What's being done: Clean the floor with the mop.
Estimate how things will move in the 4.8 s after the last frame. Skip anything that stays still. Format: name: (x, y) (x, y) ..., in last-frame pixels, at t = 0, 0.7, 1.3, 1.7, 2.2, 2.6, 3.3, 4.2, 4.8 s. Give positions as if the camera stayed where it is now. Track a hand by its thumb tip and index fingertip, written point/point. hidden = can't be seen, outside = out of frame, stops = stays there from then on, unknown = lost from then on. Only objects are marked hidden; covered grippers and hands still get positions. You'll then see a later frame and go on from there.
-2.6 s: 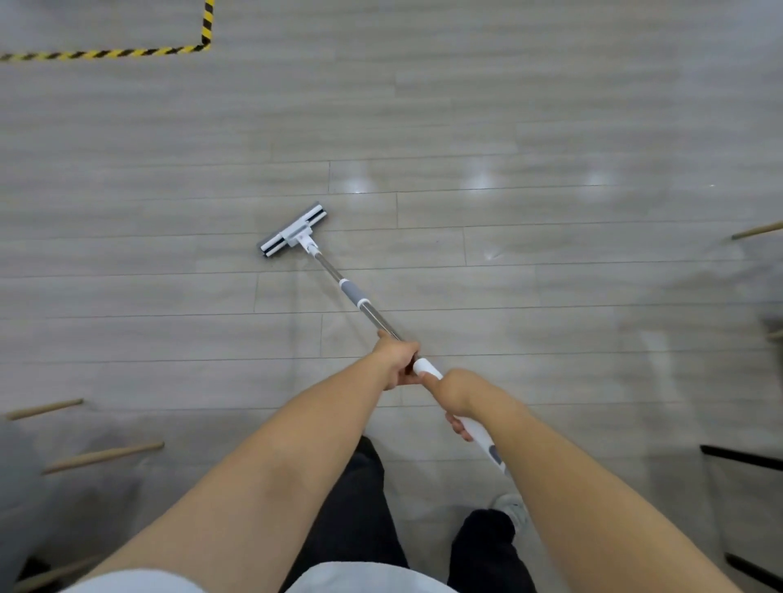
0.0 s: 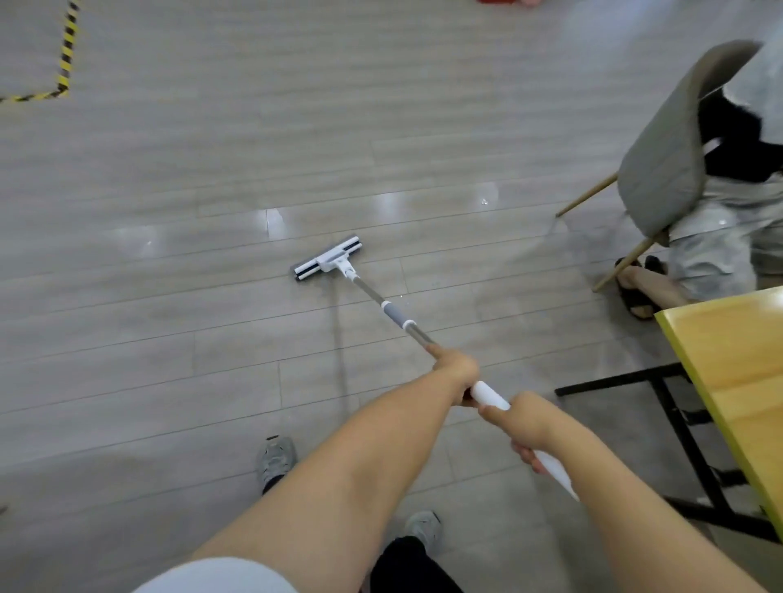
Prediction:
white and steel sponge mop: (396, 315) (313, 264) (287, 250) (303, 323) (354, 429) (345, 379) (364, 293) (557, 528) (496, 377)
left hand: (469, 370)/(432, 345) (348, 325)/(342, 321) (317, 306)/(310, 300) (342, 384)/(332, 370) (418, 499)/(394, 469) (398, 465)/(375, 426) (412, 361)/(387, 337) outside/(560, 569) (534, 468)/(498, 421)
right hand: (487, 411)/(513, 438) (327, 349)/(331, 366) (296, 328)/(300, 357) (326, 427)/(332, 460) (414, 571)/outside (392, 533)/(403, 525) (419, 409)/(421, 412) outside (547, 541)/(548, 545)

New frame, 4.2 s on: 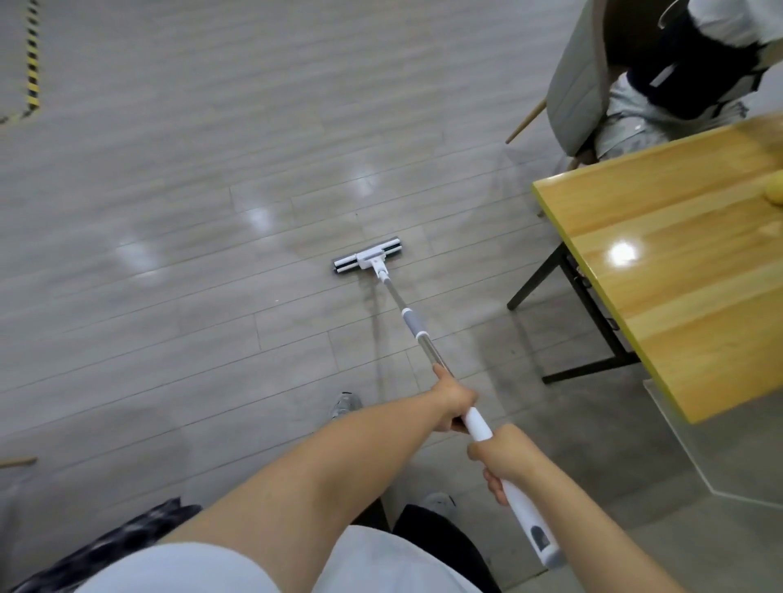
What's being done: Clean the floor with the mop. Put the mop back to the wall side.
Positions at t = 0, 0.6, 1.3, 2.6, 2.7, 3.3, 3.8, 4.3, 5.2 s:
white and steel sponge mop: (415, 324) (377, 237) (371, 203) (389, 221) (386, 198) (384, 142) (391, 227) (404, 316) (448, 281)
left hand: (474, 397)/(433, 365) (414, 302)/(394, 281) (398, 262)/(388, 246) (416, 280)/(408, 269) (412, 255)/(403, 242) (410, 197)/(402, 186) (419, 297)/(409, 276) (438, 385)/(424, 365) (467, 362)/(471, 361)
right hand: (479, 458)/(487, 458) (408, 335)/(412, 339) (388, 288)/(392, 291) (406, 311)/(407, 315) (401, 280)/(401, 284) (399, 211)/(400, 216) (402, 329)/(398, 339) (428, 446)/(427, 450) (487, 386)/(493, 391)

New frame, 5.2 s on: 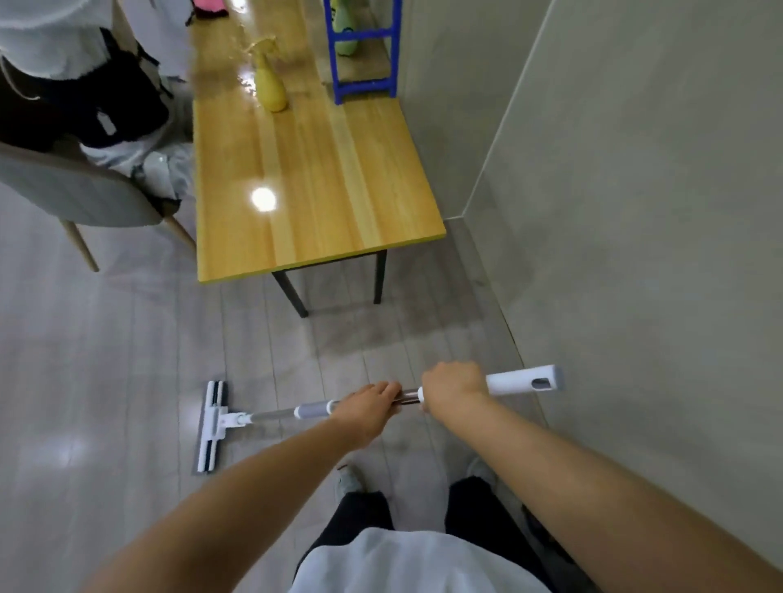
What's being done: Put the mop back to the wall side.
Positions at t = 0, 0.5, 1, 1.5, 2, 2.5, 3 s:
white and steel sponge mop: (316, 410) (356, 415) (609, 365) (771, 396) outside outside outside
left hand: (400, 401)/(396, 395) (439, 400)/(433, 392) (587, 367)/(578, 360) (734, 399)/(725, 398) outside outside outside
right hand: (433, 393)/(434, 386) (488, 386)/(482, 377) (697, 348)/(677, 346) outside outside outside outside

